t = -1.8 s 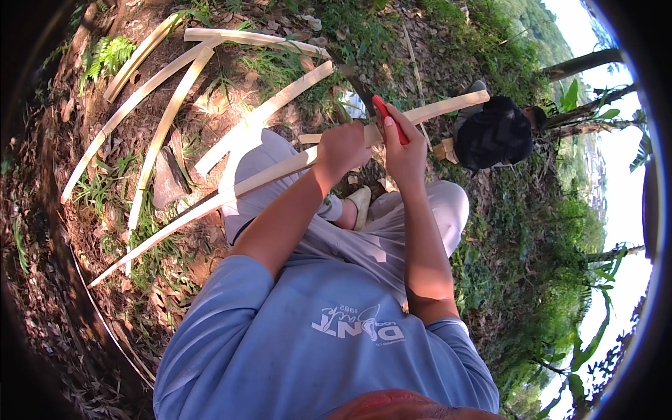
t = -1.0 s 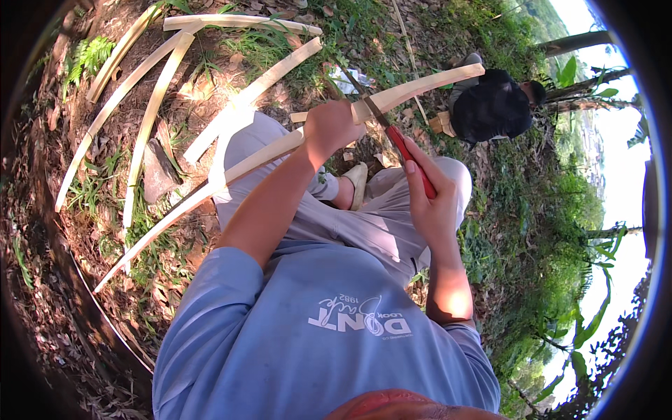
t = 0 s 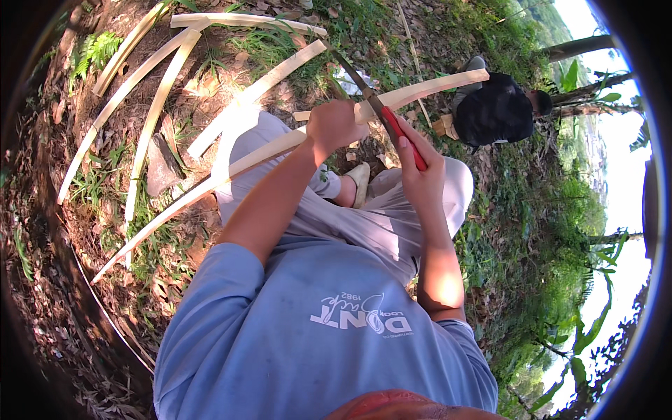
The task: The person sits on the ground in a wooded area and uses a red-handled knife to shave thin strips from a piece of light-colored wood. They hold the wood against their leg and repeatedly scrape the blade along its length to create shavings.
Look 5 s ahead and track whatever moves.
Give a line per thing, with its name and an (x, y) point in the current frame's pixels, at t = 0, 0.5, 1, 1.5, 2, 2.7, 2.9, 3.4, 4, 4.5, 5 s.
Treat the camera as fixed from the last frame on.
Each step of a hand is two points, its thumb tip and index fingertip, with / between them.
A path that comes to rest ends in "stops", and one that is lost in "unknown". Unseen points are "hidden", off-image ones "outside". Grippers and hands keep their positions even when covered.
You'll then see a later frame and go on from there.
red-handled saw knife: (378, 106) (397, 139) (377, 101) (376, 108) (383, 142) (402, 134) (397, 127) (410, 162) (432, 208) (438, 209) (426, 189)
long pale wood strip: (276, 148) (278, 146) (277, 148) (279, 153) (290, 159) (293, 161) (291, 161) stops
left hand: (357, 124)/(349, 114) (356, 124)/(351, 117) (357, 127)/(350, 118) (361, 148)/(352, 140) (358, 167)/(351, 162) (370, 156)/(362, 141) (368, 154)/(361, 140) (366, 154)/(358, 146) stops
right hand: (401, 139)/(402, 120) (423, 184)/(423, 163) (397, 136)/(398, 116) (398, 149)/(398, 130) (396, 175)/(399, 159) (418, 178)/(420, 162) (411, 167)/(414, 150) (431, 204)/(433, 182) (461, 262)/(464, 236) (464, 260)/(467, 237) (449, 231)/(450, 208)

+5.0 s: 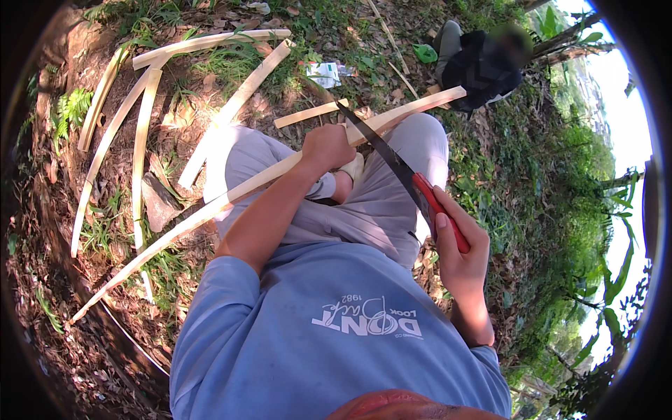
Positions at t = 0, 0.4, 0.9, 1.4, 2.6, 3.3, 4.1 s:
red-handled saw knife: (408, 176) (383, 122) (361, 106) (355, 99) (399, 167) (395, 163) (414, 185)
right hand: (440, 216)/(439, 191) (411, 157)/(410, 138) (384, 132)/(383, 116) (379, 121)/(379, 106) (431, 210)/(429, 189) (424, 206)/(421, 187) (442, 221)/(437, 197)

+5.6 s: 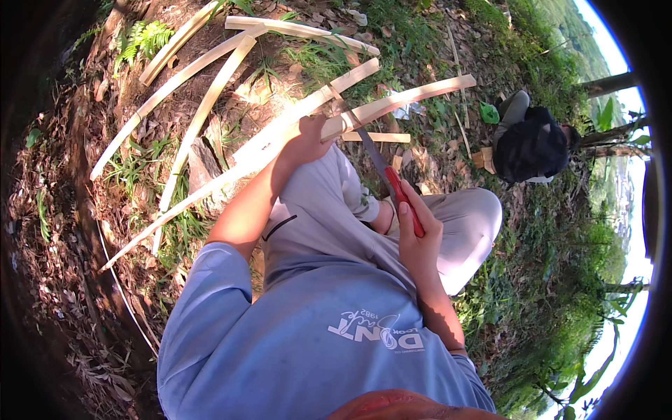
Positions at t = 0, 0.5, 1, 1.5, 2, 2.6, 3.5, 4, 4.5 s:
red-handled saw knife: (380, 166) (360, 124) (378, 160) (351, 106) (368, 138) (390, 175) (376, 160) (383, 168) (354, 117)
left hand: (334, 142)/(324, 122) (345, 131)/(321, 117) (328, 132)/(318, 124) stops
right hand: (403, 205)/(405, 182) (386, 161)/(386, 142) (401, 206)/(400, 184) (372, 142)/(373, 123) (389, 180)/(388, 159) (413, 220)/(413, 199) (396, 205)/(397, 181) (403, 211)/(405, 190) (368, 153)/(370, 130)

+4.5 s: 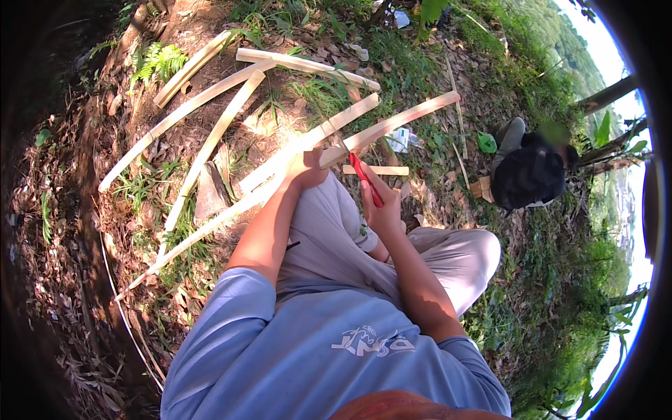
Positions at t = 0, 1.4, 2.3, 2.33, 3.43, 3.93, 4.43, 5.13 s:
red-handled saw knife: (349, 151) (348, 142) (341, 142) (341, 144) (356, 161) (381, 210) (357, 178) (372, 202)
left hand: (326, 165)/(322, 157) (339, 161)/(314, 152) (336, 161)/(313, 148) (336, 161)/(315, 150) (335, 158)/(317, 157) (340, 162)/(324, 157) (335, 163)/(318, 154) (341, 164)/(320, 157)
right hand: (362, 185)/(364, 164) (370, 172)/(368, 155) (355, 172)/(354, 153) (358, 174)/(357, 155) (379, 197)/(378, 179) (402, 252)/(403, 231) (375, 215)/(375, 193) (394, 260)/(395, 220)

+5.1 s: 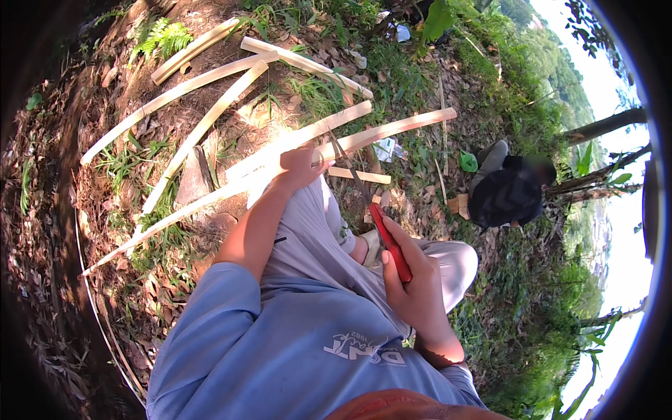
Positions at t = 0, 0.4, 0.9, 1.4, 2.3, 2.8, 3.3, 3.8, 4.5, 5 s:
red-handled saw knife: (369, 198) (338, 135) (361, 170) (350, 153) (338, 139) (339, 144) (347, 155) (340, 144) (357, 171) (351, 158)
right hand: (384, 257)/(389, 219) (350, 160)/(353, 144) (379, 210)/(380, 186) (369, 190)/(369, 171) (356, 173)/(357, 158) (351, 169)/(353, 155) (353, 173)/(357, 158) (355, 168)/(358, 155) (373, 204)/(371, 184) (368, 187)/(369, 169)

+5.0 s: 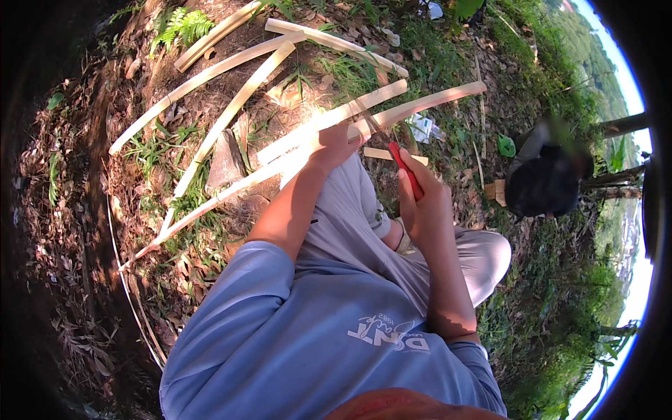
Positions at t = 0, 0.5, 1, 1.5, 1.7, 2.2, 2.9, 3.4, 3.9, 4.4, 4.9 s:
red-handled saw knife: (386, 142) (380, 129) (438, 135) (379, 133) (368, 120) (396, 187) (399, 200) (367, 129) (368, 116) (389, 162) (391, 168)
left hand: (367, 138)/(346, 133) (363, 139)/(345, 129) (353, 120)/(340, 128) (358, 145)/(348, 131) (351, 142)/(346, 131) stops
right hand: (404, 172)/(405, 154) (398, 163)/(403, 142) (447, 184)/(456, 159) (390, 171)/(397, 146) (376, 158)/(381, 135) (408, 233)/(413, 205) (412, 247)/(415, 220) (369, 174)/(373, 149) (360, 153)/(365, 132) (385, 206)/(391, 181) (386, 205)/(389, 179)

